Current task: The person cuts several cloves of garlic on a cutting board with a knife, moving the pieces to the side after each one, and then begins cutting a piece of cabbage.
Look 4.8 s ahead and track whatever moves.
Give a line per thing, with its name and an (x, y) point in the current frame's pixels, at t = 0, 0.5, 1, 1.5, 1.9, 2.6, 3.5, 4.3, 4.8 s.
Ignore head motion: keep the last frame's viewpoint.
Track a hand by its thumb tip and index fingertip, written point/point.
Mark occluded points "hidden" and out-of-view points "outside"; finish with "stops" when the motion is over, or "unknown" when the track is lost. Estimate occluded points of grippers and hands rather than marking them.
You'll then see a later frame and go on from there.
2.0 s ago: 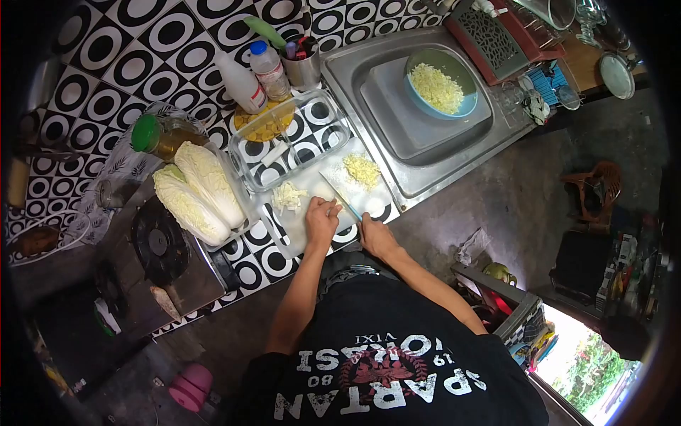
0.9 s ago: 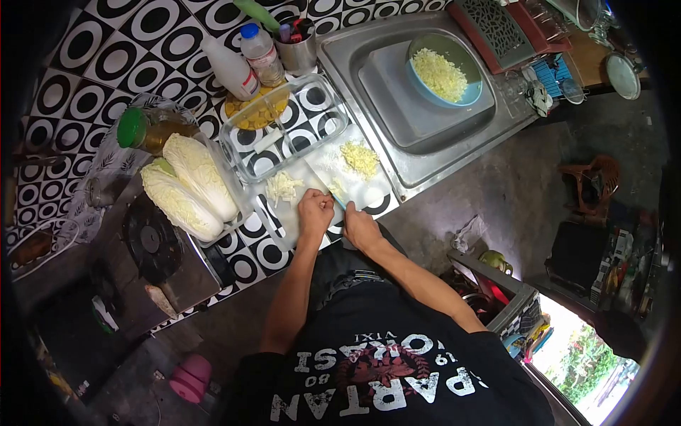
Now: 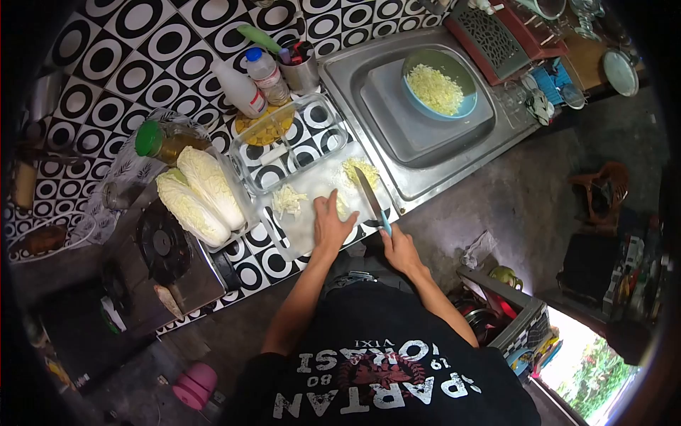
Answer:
knife with blue handle: (373, 201) (384, 198) (366, 191) (352, 179) (336, 177) (353, 169) (340, 206) (358, 208) (371, 197)
sliced garlic clove: (342, 206) (317, 201) hidden hidden hidden hidden hidden hidden hidden
white vegetable stalk piece: (273, 154) (273, 154) (273, 154) (273, 154) (273, 154) (266, 148) (276, 164) (296, 173) (329, 219)
left hand: (352, 211)/(336, 192) (328, 207)/(326, 203) (332, 220)/(334, 213) (313, 216)/(310, 212) (294, 204)/(290, 202) (264, 156)/(261, 150) (274, 174)/(274, 167) (301, 184)/(292, 180) (339, 224)/(331, 219)
right hand: (383, 232)/(387, 232) (392, 230)/(395, 230) (378, 220)/(384, 222) (371, 201)/(378, 203) (359, 195)/(367, 197) (373, 191)/(379, 196) (355, 238)/(357, 224) (371, 233)/(373, 216) (385, 213)/(388, 203)

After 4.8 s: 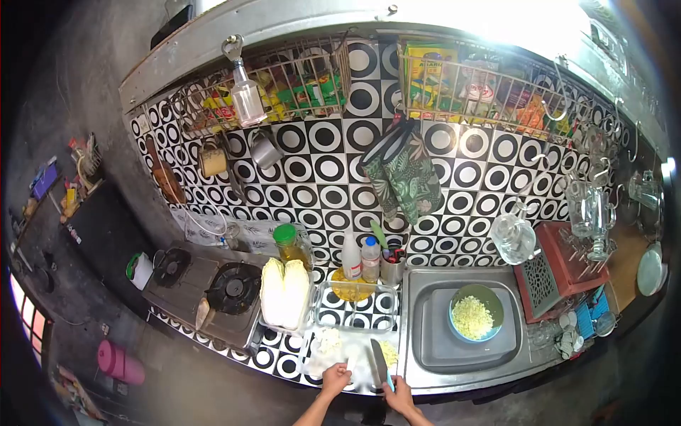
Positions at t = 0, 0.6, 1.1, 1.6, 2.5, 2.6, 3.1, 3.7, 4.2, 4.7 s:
knife with blue handle: (383, 368) (366, 393) (374, 405) (371, 377) (363, 376) (363, 376) (364, 375) (364, 370) (358, 365) (358, 371)
right hand: (384, 383)/(392, 379) (361, 408)/(364, 408) (370, 414)/(373, 412) (373, 393)/(379, 388) (369, 409)/(367, 379) (368, 409)/(367, 377) (364, 408)/(369, 378) (362, 399)/(366, 373) (356, 397)/(363, 369) (356, 401)/(361, 375)

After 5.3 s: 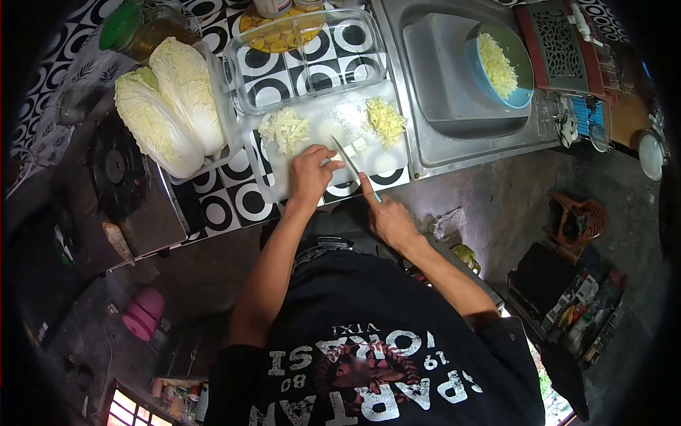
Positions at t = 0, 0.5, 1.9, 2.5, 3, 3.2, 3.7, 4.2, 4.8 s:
knife with blue handle: (354, 167) (355, 169) (401, 156) (361, 150) (360, 146) (358, 153) (365, 153) (363, 154) (359, 156)
white vegetable stalk piece: (336, 158) (337, 158) hidden hidden hidden (299, 131) (350, 152) (348, 152) (344, 150)
left hand: (342, 164)/(334, 155) (342, 162)/(333, 156) (365, 163)/(372, 150) (297, 145)/(302, 137) (301, 136)/(303, 129) (292, 133)/(290, 121) (343, 165)/(343, 144) (349, 157)/(338, 154) (344, 162)/(339, 143)
right hand: (376, 214)/(365, 173) (377, 214)/(365, 174) (407, 199)/(414, 167) (382, 192)/(374, 158) (370, 188)/(371, 152) (372, 193)/(373, 156) (373, 189)/(378, 155) (372, 194)/(377, 159) (369, 199)/(369, 164)

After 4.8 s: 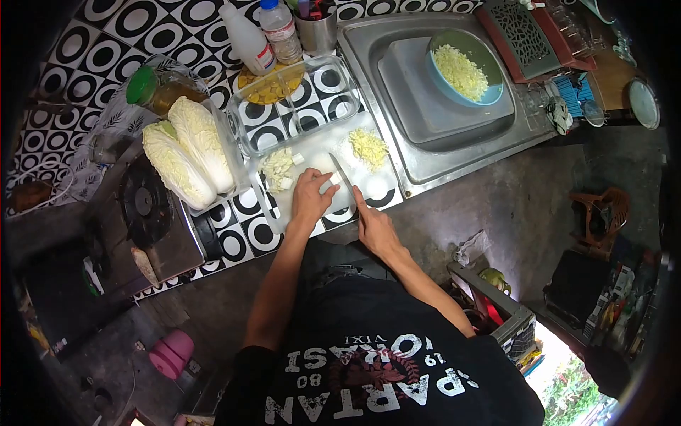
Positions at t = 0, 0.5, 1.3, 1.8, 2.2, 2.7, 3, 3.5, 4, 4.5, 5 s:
knife with blue handle: (348, 182) (346, 180) (340, 173) (334, 170) (348, 170) (340, 177) (333, 167) (339, 175) (333, 167) (339, 171) (336, 174)
right hand: (363, 221)/(357, 187) (360, 224)/(352, 188) (355, 215)/(349, 179) (351, 210)/(341, 177) (363, 212)/(354, 176) (356, 218)/(349, 182) (348, 210)/(341, 171) (355, 216)/(349, 179) (346, 209)/(341, 171) (355, 209)/(349, 172) (350, 214)/(345, 178)

